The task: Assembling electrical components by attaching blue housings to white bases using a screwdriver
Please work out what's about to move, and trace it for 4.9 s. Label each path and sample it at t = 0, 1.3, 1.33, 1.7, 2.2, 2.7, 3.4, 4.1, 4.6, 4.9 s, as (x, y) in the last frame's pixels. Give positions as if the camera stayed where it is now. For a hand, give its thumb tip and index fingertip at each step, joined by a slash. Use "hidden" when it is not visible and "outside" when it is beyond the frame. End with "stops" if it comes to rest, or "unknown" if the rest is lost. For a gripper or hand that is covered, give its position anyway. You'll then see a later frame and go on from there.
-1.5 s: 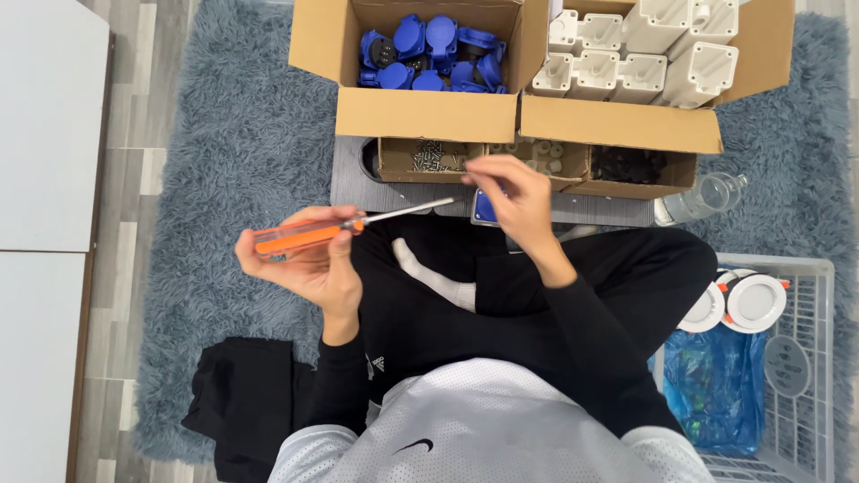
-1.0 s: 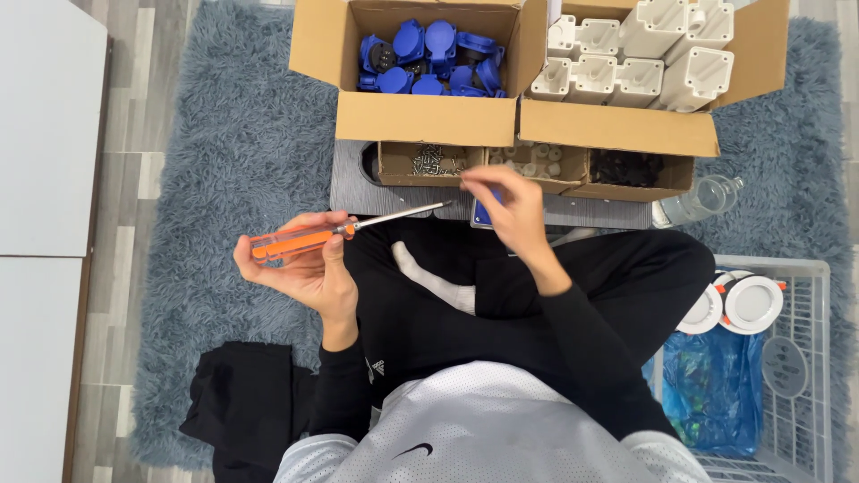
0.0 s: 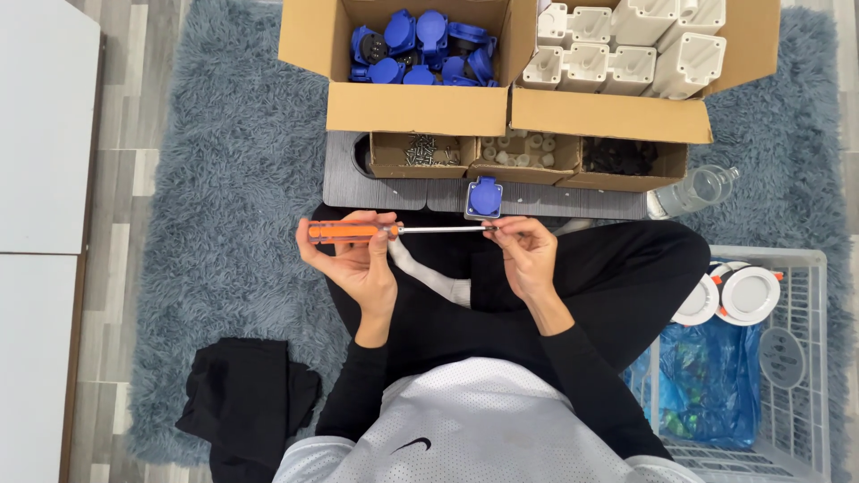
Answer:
orange-handled screwdriver: (389, 231) (380, 215) (383, 213) (412, 191) (472, 179) (480, 186) (477, 191) (484, 189) stops
small metal screw: (489, 228) (447, 221) (447, 220) hidden hidden hidden hidden hidden hidden hidden
left hand: (382, 227)/(299, 221) (389, 216)/(304, 195) (392, 215)/(309, 193) (426, 195)/(372, 168) (495, 203)/(477, 157) (483, 186)/(500, 160) (494, 198)/(492, 160) (489, 200)/(497, 164) (489, 199)/(498, 163) (503, 206)/(501, 163)
right hand: (498, 230)/(504, 229) (476, 213)/(478, 183) (476, 213)/(479, 184) (475, 213)/(486, 186) (478, 212)/(484, 184) (473, 216)/(483, 190) stops

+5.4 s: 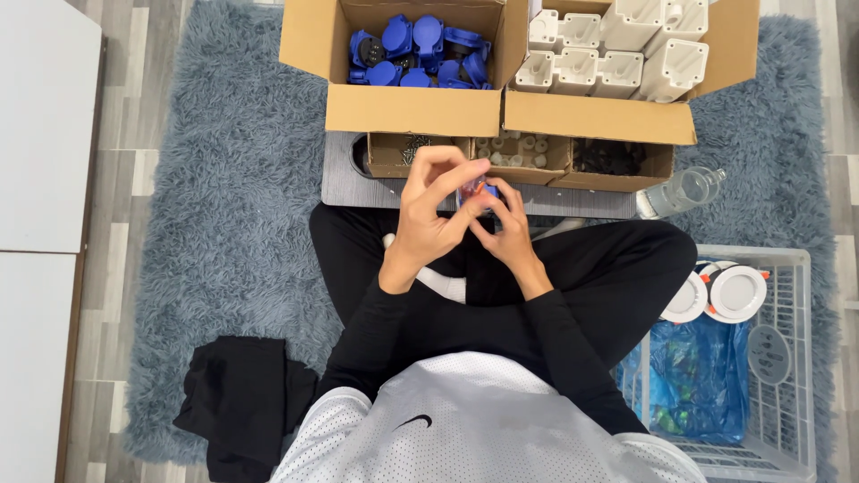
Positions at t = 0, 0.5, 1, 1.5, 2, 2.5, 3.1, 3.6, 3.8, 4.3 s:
left hand: (488, 196)/(484, 159) (487, 198)/(484, 160) (483, 195)/(479, 158) (480, 194)/(477, 158) (484, 198)/(475, 159) (486, 200)/(477, 161) (482, 197)/(471, 157) (461, 191)/(470, 150) (478, 195)/(470, 154) (481, 196)/(473, 159)

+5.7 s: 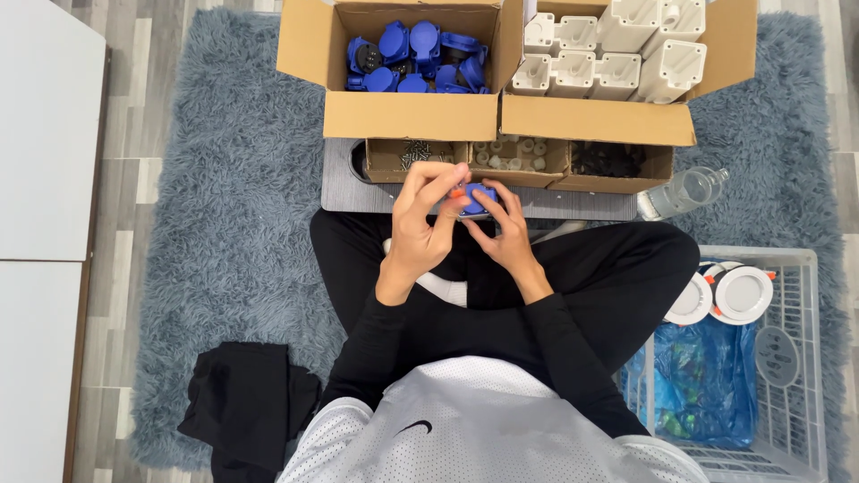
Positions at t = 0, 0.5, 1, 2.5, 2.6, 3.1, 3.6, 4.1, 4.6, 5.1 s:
orange-handled screwdriver: (456, 190) (456, 189) (461, 187) (474, 351) stops
blue socket housing on white base: (478, 200) (478, 200) (480, 202) (488, 237) (487, 253) (481, 275) (475, 287) (484, 280) (481, 291) (489, 280)
left hand: (467, 196)/(467, 164) (472, 197)/(462, 159) (475, 201)/(466, 156) (458, 263)/(472, 261) (444, 251)/(468, 254) (468, 290)/(469, 250) (458, 269)/(478, 264) (479, 303)/(479, 255) (463, 267)/(482, 258) (481, 304)/(488, 270)
right hand: (465, 218)/(474, 190) (465, 218)/(473, 191) (467, 218)/(474, 193) (478, 253)/(497, 212) (477, 272)/(493, 229) (477, 293)/(492, 246) (472, 305)/(474, 271) (488, 289)/(490, 255) (481, 310)/(484, 270) (495, 294)/(499, 253)

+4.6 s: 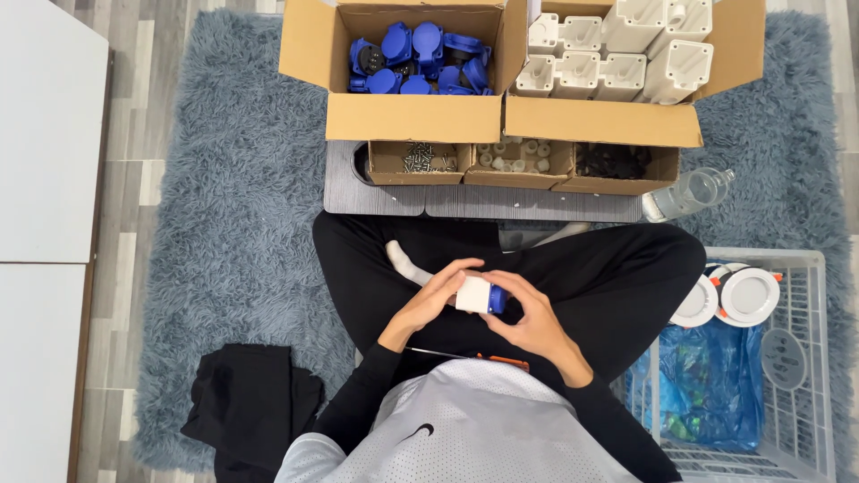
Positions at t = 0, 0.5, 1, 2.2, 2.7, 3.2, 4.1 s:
blue socket housing on white base: (481, 297) (488, 286) (484, 293) (488, 287) (661, 314) (737, 437) (669, 425)
left hand: (462, 273)/(482, 263) (481, 310)/(488, 276) (463, 275)/(484, 262) (483, 303)/(489, 268) (484, 305)/(491, 275) (486, 306)/(495, 285) (487, 306)/(495, 289)
right hand: (481, 316)/(483, 275) (494, 300)/(499, 258) (484, 313)/(487, 278) (495, 295)/(500, 256) (656, 332)/(680, 296) (724, 439)/(742, 417) (651, 437)/(662, 411)

